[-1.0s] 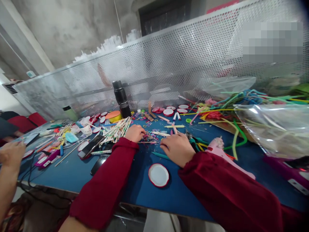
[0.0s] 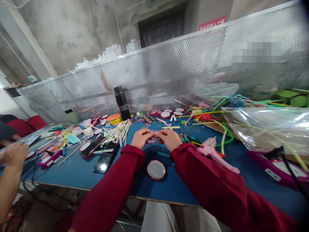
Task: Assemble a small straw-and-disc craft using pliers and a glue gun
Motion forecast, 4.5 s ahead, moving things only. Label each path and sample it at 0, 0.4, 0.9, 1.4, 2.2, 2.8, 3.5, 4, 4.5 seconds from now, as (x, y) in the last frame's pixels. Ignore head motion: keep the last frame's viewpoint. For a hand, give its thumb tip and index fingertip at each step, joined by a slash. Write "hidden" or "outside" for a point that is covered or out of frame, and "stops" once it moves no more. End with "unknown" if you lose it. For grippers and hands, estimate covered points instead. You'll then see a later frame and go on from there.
red-rimmed white round lid: (156, 169) (156, 169) (156, 169) (156, 169) (156, 169) (155, 169) (149, 156) (152, 160) (148, 160)
left hand: (154, 133)/(152, 134) (151, 129)/(147, 132) (155, 135)/(151, 138) (154, 135)/(152, 136) (146, 142)/(145, 146) (153, 160)/(153, 158) (147, 146)/(146, 143) (153, 152)/(148, 147) (149, 149)/(144, 148)

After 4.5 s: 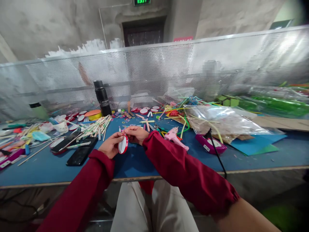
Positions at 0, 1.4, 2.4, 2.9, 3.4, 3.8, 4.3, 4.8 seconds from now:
red-rimmed white round lid: (123, 144) (123, 142) (121, 144) (121, 138) (117, 137) (113, 134) (113, 132) (121, 133)
left hand: (126, 136)/(122, 136) (125, 134)/(123, 134) (123, 135)/(121, 134) (122, 131)/(119, 132) (116, 131)/(117, 131) (109, 130)/(110, 129) (109, 128)/(111, 126) (121, 130)/(120, 125)
right hand: (124, 131)/(124, 134) (121, 136)/(122, 136) (125, 130)/(129, 129) (124, 133)/(129, 133) (122, 137)/(124, 135) (117, 144)/(117, 143) (120, 139)/(120, 137) (125, 133)/(126, 133)

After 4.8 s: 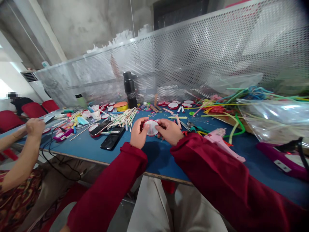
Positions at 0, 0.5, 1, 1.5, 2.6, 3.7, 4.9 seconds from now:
red-rimmed white round lid: (151, 128) (153, 132) (158, 126) (159, 130) (160, 129) (166, 123) (159, 130)
left hand: (150, 124)/(149, 119) (156, 126)/(155, 124) (159, 117)/(157, 118) (158, 123)/(155, 124) (158, 122)/(157, 123) (165, 132)/(164, 116) (160, 120)/(157, 122)
right hand: (154, 127)/(155, 128) (153, 130)/(156, 130) (160, 123)/(161, 122) (162, 124)/(162, 126) (163, 123)/(160, 123) (171, 117)/(167, 116) (161, 122)/(159, 123)

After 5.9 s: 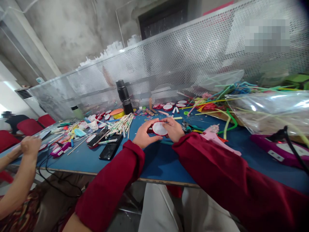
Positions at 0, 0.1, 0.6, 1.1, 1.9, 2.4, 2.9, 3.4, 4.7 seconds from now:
red-rimmed white round lid: (160, 129) (160, 129) (155, 126) (165, 120) (159, 152) stops
thin wooden toothpick: hidden hidden hidden hidden hidden hidden (159, 121) (159, 123) (170, 113)
left hand: (164, 138)/(160, 121) (163, 137)/(160, 121) (158, 133)/(153, 116) (144, 127)/(146, 125) (145, 120)/(148, 120) (144, 119)/(145, 121) (159, 123)/(159, 121) (159, 124)/(157, 122) (164, 153)/(168, 149)
right hand: (161, 123)/(159, 122) (161, 123)/(159, 122) (157, 129)/(156, 118) (167, 120)/(165, 119) (158, 126)/(159, 130) (164, 120)/(164, 124) (159, 123)/(159, 124) (159, 123)/(161, 127) (168, 111)/(165, 108)

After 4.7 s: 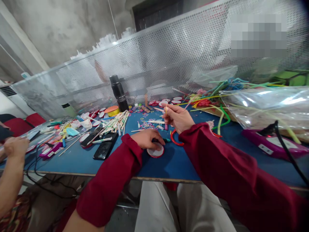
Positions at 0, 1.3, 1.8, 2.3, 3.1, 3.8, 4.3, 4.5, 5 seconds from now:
red-rimmed white round lid: (155, 150) (151, 126) (148, 122) (153, 127) (152, 124) (151, 127) stops
thin wooden toothpick: (166, 110) hidden hidden hidden (159, 117) stops
left hand: (160, 151)/(165, 146) (153, 122)/(154, 119) (148, 116)/(145, 114) (153, 120)/(151, 117) (149, 117)/(150, 116) (149, 120)/(149, 121) stops
right hand: (164, 107)/(161, 104) (153, 130)/(155, 117) (152, 132)/(156, 115) (150, 134)/(153, 119) (155, 118)/(155, 112) (155, 122)/(153, 110) stops

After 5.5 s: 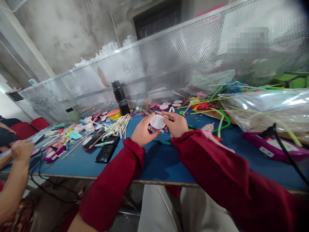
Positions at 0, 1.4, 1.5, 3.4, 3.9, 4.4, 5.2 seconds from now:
left hand: (160, 131)/(157, 114) (160, 128)/(164, 124) (159, 128)/(163, 125) (156, 124)/(157, 126) (155, 124)/(156, 125) (158, 126)/(157, 124) (158, 126)/(157, 125)
right hand: (162, 119)/(160, 112) (162, 123)/(162, 126) (162, 123)/(163, 127) unknown

